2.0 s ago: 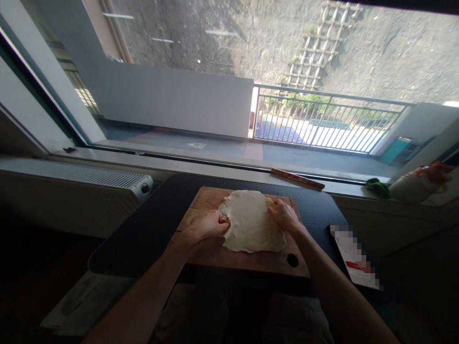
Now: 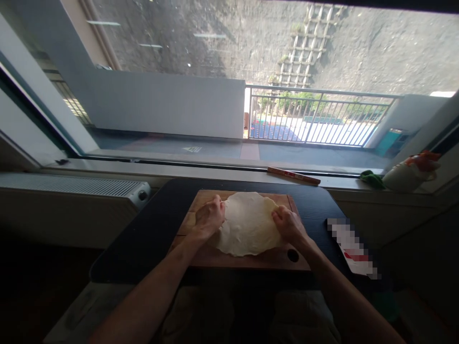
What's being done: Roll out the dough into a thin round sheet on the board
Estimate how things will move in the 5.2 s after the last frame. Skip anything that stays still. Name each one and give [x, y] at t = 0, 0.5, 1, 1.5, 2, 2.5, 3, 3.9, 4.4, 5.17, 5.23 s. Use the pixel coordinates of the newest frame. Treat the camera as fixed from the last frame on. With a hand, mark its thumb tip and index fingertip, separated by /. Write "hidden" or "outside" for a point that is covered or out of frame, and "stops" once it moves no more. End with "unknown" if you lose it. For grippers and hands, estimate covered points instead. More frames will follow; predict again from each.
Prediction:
wooden rolling pin: [294, 176] [294, 176] [293, 174] [292, 178] [275, 182] [242, 204] [246, 205] [246, 206] [247, 203] [246, 209] [245, 213]
left hand: [224, 204]/[219, 206] [258, 213]/[257, 202] [242, 199]/[243, 195] [240, 196]/[238, 197] [239, 193]/[238, 191] [238, 192]/[235, 192] [240, 193]/[237, 190] [240, 192]/[237, 187] [239, 192]/[237, 186] [229, 186]/[229, 183] [218, 187]/[218, 186]
right hand: [273, 214]/[275, 218] [289, 192]/[290, 191] [296, 179]/[294, 175] [293, 180]/[294, 178] [280, 185]/[280, 183] [253, 200]/[253, 201] [257, 195]/[258, 191] [256, 194]/[257, 192] [257, 194]/[258, 190] [255, 209]/[256, 199] [256, 215]/[256, 204]

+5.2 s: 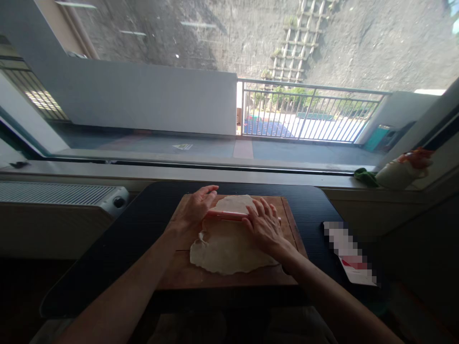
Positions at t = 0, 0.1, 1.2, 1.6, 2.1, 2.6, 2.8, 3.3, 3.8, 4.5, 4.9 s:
wooden rolling pin: [236, 217] [235, 221] [268, 209] [268, 208] [273, 209] [276, 214] stops
left hand: [216, 191]/[217, 187] [203, 193]/[204, 191] [212, 235]/[205, 235] [206, 233]/[206, 230] [209, 236]/[208, 229] [206, 239]/[206, 230] [202, 239]/[204, 231] [203, 238]/[205, 242] [205, 234]/[205, 241] [206, 233]/[205, 238] [206, 230]/[203, 241]
right hand: [246, 216]/[248, 204] [247, 224]/[247, 210] [272, 220]/[276, 215] [272, 221]/[276, 217] [275, 219]/[278, 217] [226, 233]/[223, 235] [205, 236]/[205, 243] [205, 233]/[204, 239] [204, 235]/[201, 237] [205, 237]/[206, 238] [212, 234]/[212, 236]

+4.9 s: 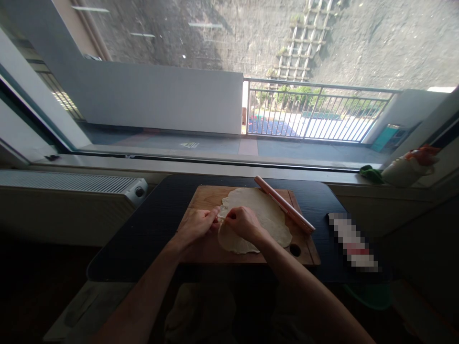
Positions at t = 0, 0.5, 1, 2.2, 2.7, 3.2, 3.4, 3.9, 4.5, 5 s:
left hand: [222, 214]/[219, 224] [217, 218]/[215, 221] [216, 221]/[221, 218] [222, 225]/[224, 219] [221, 232]/[226, 225] [225, 226]/[228, 220] [219, 231]/[224, 221] [221, 215]/[223, 206] [224, 207]/[225, 199] [223, 205]/[225, 197]
right hand: [227, 219]/[227, 220] [229, 218]/[230, 219] [227, 218]/[227, 221] [234, 228]/[224, 223] [241, 228]/[230, 224] [247, 225]/[239, 221] stops

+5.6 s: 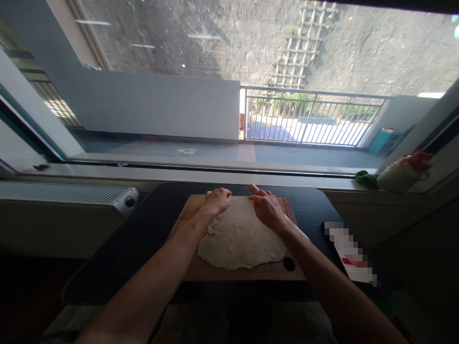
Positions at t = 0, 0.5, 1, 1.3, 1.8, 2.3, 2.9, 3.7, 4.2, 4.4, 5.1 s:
left hand: [232, 197]/[231, 200] [245, 199]/[240, 202] [248, 197]/[244, 202] [246, 200]/[243, 203] [246, 200]/[244, 202] [242, 191]/[240, 193] [195, 227]/[198, 228] [204, 241]/[208, 236] [206, 239]/[210, 235] [214, 211]/[214, 214] [241, 198]/[237, 201]
right hand: [254, 205]/[247, 203] [246, 196]/[242, 198] [244, 197]/[248, 199] [246, 195]/[248, 197] [250, 193]/[249, 193] [247, 181]/[247, 181] [207, 227]/[203, 228] [224, 233]/[211, 235] [230, 235]/[214, 233] [249, 201]/[238, 199] [238, 197]/[238, 198]

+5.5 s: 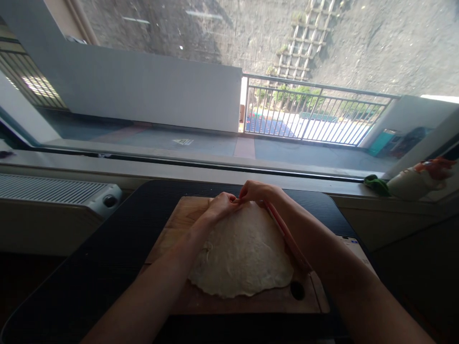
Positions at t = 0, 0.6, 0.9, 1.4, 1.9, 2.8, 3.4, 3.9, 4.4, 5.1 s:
flat sheet of pale dough: [242, 250] [241, 251] [241, 251] [241, 250] [241, 252] [240, 255] stops
left hand: [244, 204]/[239, 209] [243, 204]/[239, 208] [242, 206]/[239, 210] [242, 208]/[240, 209] [244, 208]/[239, 209] [199, 217]/[201, 217] [191, 250]/[193, 250] [192, 241]/[194, 247] [194, 247]/[192, 255] [196, 256]/[199, 251]
right hand: [239, 204]/[241, 202] [247, 195]/[245, 194] [252, 195]/[249, 195] [256, 206]/[250, 204] [256, 201]/[252, 200] [214, 235]/[212, 235] [202, 250]/[199, 249] [199, 237]/[198, 237] [203, 238]/[199, 238] [214, 243]/[200, 244]

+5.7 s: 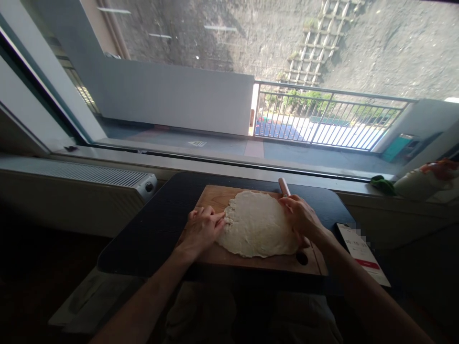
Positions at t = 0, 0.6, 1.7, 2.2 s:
wooden rolling pin: [293, 211] [278, 202] [257, 218] [266, 221]
left hand: [225, 219]/[226, 214] [223, 216]/[225, 213] [211, 232]/[216, 227] [216, 234]/[220, 229]
right hand: [285, 207]/[278, 202] [284, 217]/[281, 213] [283, 225]/[273, 218] [222, 200]/[224, 192]

